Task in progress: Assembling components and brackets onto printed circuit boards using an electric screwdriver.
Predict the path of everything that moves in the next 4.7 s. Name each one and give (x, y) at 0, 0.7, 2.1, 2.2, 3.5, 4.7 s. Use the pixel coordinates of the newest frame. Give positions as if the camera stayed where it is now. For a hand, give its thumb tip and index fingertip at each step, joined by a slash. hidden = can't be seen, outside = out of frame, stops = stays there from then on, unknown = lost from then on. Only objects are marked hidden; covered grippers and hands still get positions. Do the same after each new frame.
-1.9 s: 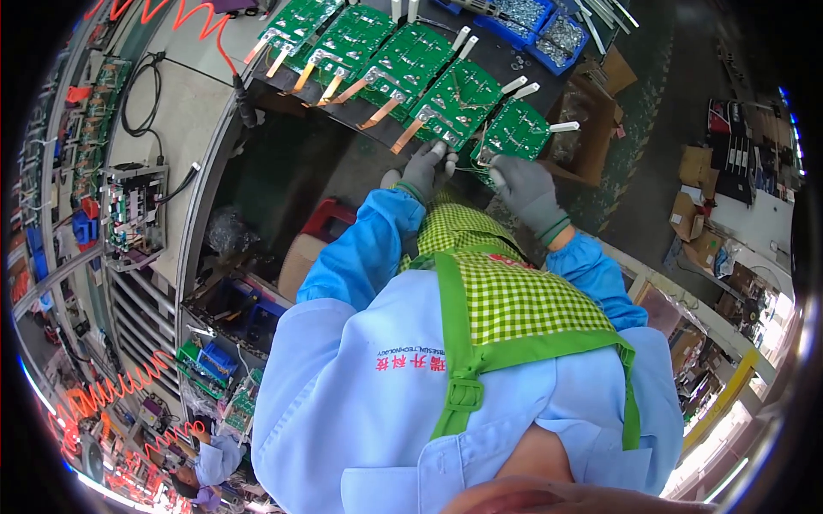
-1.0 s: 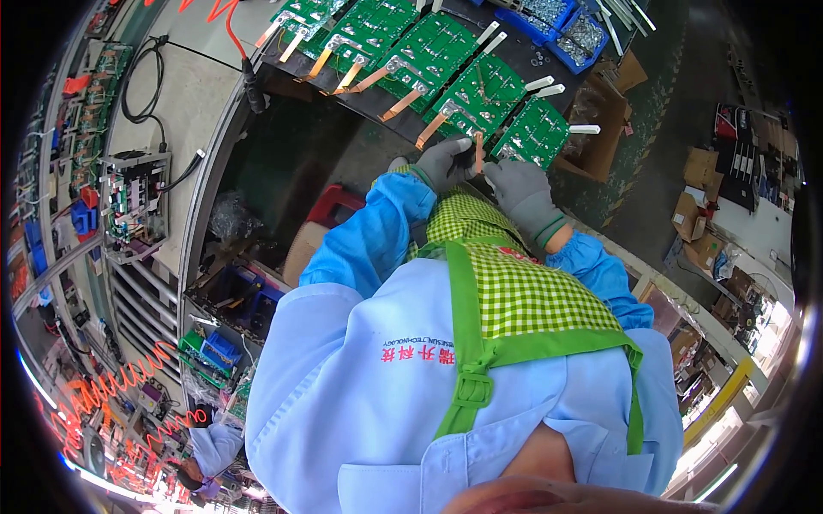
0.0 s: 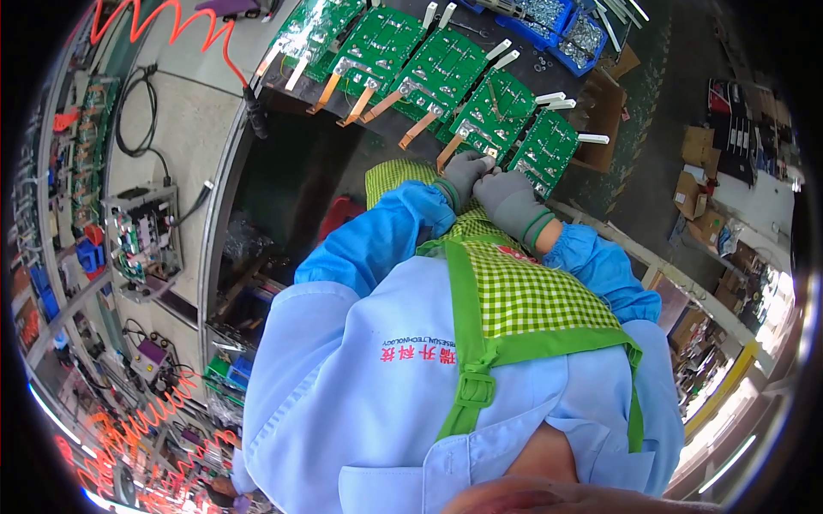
bent copper strip: (490, 157) (470, 166) hidden hidden (469, 179) (473, 175)
left hand: (489, 160)/(491, 164) (472, 168)/(472, 174) (462, 179)/(459, 178) (461, 177)/(459, 177) (478, 161)/(479, 162) (482, 158)/(483, 161)
right hand: (489, 195)/(487, 192) (597, 53)/(601, 46) (553, 18)/(548, 12) (546, 17)/(540, 10) (492, 153)/(487, 145) (490, 155)/(487, 145)

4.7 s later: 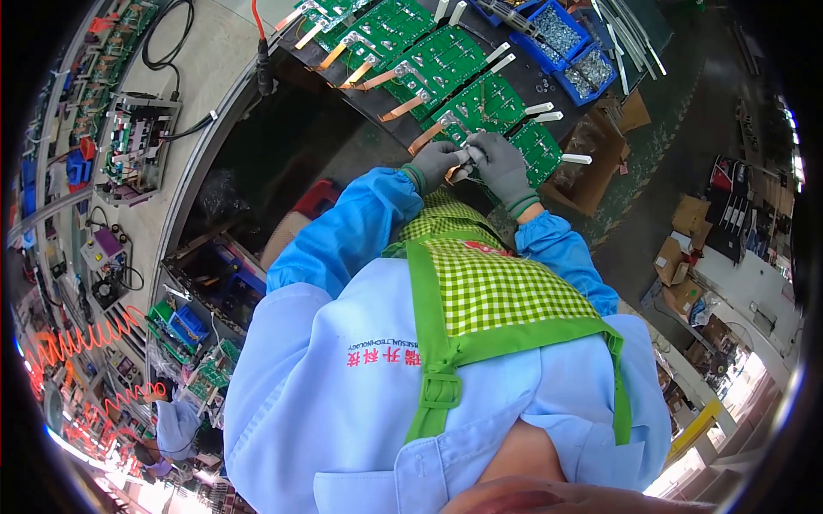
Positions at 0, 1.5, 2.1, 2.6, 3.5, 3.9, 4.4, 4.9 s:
left hand: (466, 154)/(467, 159) (470, 154)/(469, 161) (467, 156)/(469, 158) (469, 154)/(471, 158) (462, 161)/(467, 159) (460, 158)/(466, 158) (458, 160)/(463, 159) (448, 166)/(452, 167)
right hand: (474, 151)/(474, 142) (477, 147)/(478, 139) (473, 144)/(473, 136) (478, 146)/(479, 138) (468, 150)/(476, 145) (468, 154)/(475, 146) (472, 158)/(477, 150) (593, 46)/(595, 44)

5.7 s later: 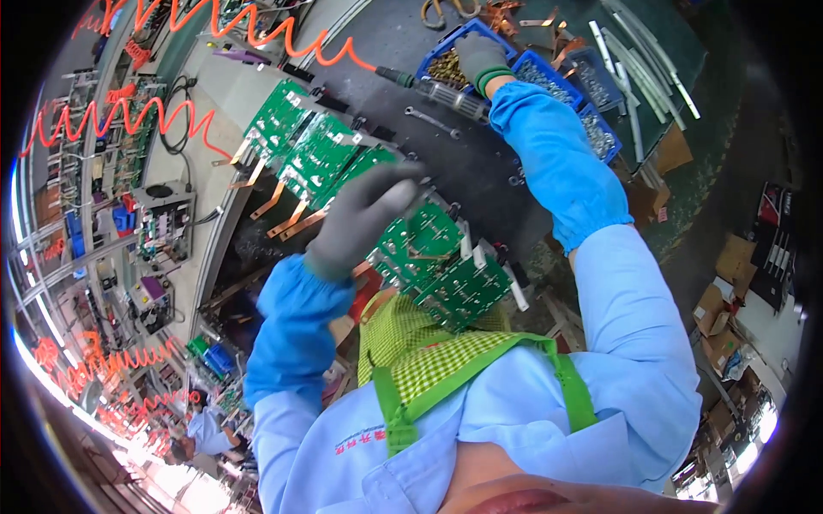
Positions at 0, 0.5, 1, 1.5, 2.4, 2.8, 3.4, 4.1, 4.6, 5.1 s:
bent copper strip: hidden hidden hidden (541, 25) (437, 311) (475, 312) (474, 319) (519, 284) (496, 334) (427, 323)
left hand: (406, 190)/(416, 174) (416, 109)/(429, 101) (416, 69)/(435, 70) (309, 253)/(333, 245) (410, 352)/(419, 347) (412, 338)/(418, 337) (426, 308)/(431, 308) (430, 295)/(434, 301) (425, 283)/(430, 289) (437, 274)/(443, 278)
right hand: (465, 55)/(461, 44) (483, 42)/(483, 34) (451, 70)/(443, 57) (542, 41)/(538, 36) (439, 344)/(441, 333) (466, 331)/(469, 325) (470, 339)/(476, 332) (515, 298)/(520, 287) (497, 347)/(502, 340) (426, 346)/(429, 339)

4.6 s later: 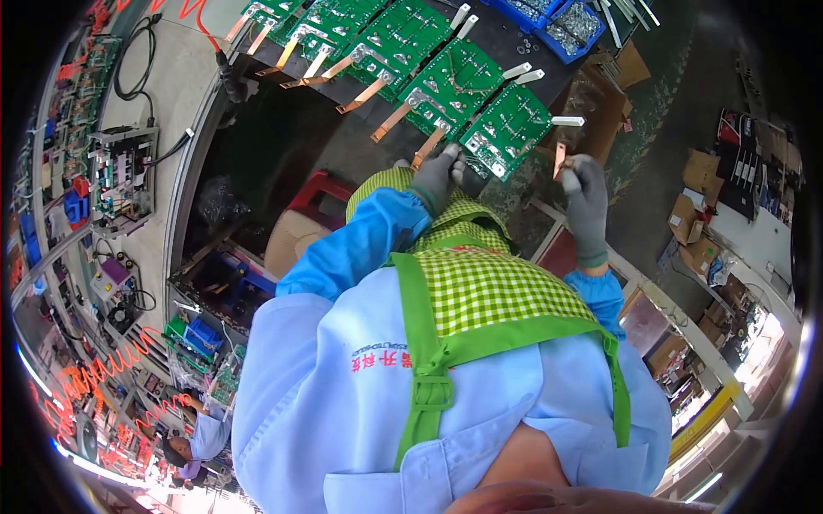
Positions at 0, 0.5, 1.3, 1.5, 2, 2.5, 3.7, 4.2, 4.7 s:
bent copper strip: (559, 161) (481, 168) (468, 154) (461, 156) (454, 162) (453, 165) (465, 167) (458, 163) (456, 161)
left hand: (454, 147)/(459, 153) (460, 142)/(467, 146) (471, 145)/(471, 150) (461, 154)/(461, 162) (454, 160)/(455, 168) (458, 159)/(458, 164) (471, 144)/(469, 149) (462, 146)/(465, 153) (464, 148)/(467, 150)
right hand: (565, 174)/(565, 167) (486, 196)/(485, 189) (567, 128)/(565, 114) (613, 53)/(613, 45) (562, 30)/(562, 26) (550, 7)/(551, 4) outside (594, 31)/(588, 19) (484, 141)/(484, 134)

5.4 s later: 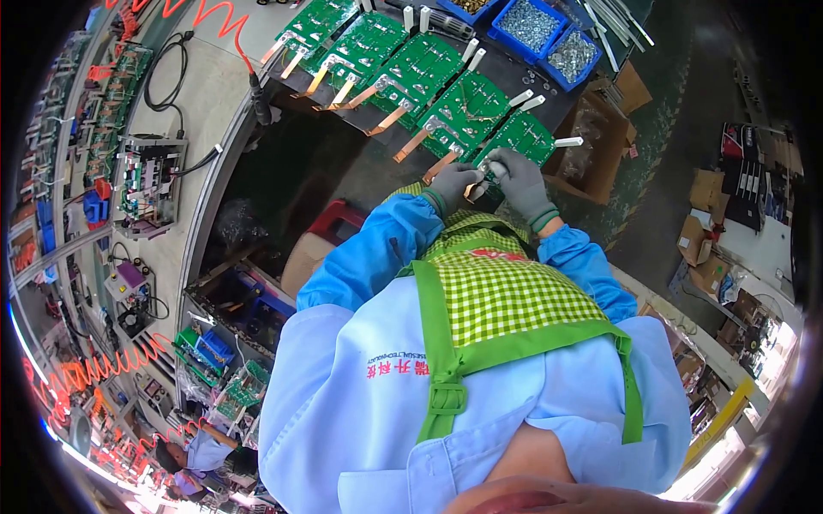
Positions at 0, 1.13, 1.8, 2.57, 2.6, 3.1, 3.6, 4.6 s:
left hand: (480, 171)/(483, 174) (483, 179)/(486, 177) (484, 177)/(487, 173) (481, 175)/(487, 173) (478, 174)/(485, 172) (470, 177)/(478, 176) (448, 181)/(460, 181) (474, 207)/(476, 206)
right hand: (494, 166)/(493, 160) (486, 167)/(494, 162) (484, 167)/(495, 159) (490, 169)/(492, 164) (487, 169)/(489, 164) (490, 173)/(503, 171) (590, 109)/(592, 110) (475, 119)/(471, 106)

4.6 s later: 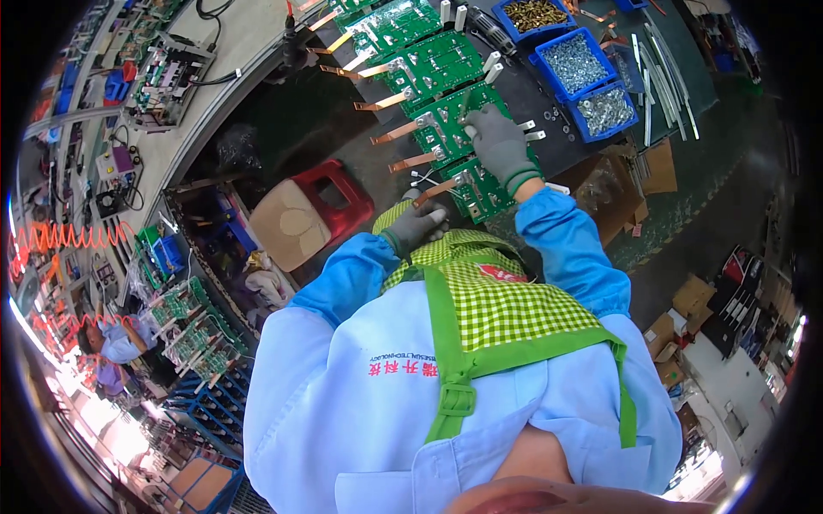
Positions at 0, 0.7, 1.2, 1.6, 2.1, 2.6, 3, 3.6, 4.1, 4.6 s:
bent copper strip: (464, 117) (519, 219) (476, 251) (474, 221) (473, 209) (472, 210) (461, 218) (458, 220) (462, 218) (465, 219)
left hand: (441, 215)/(444, 215) (467, 205)/(471, 213) (471, 202)/(476, 207) (471, 206)/(480, 213) (476, 206)/(481, 210) (471, 209)/(470, 215) (460, 219)/(458, 224) (457, 220)/(459, 219) (461, 222)/(464, 221) (464, 222)/(464, 225)
right hand: (470, 131)/(471, 117) (510, 238)/(511, 231) (479, 260)/(482, 250) (470, 250)/(471, 246) (460, 244)/(467, 244) (589, 147)/(597, 135) (592, 123)/(599, 116) (612, 91)/(615, 89) (567, 70)/(562, 64) (596, 70)/(598, 64)

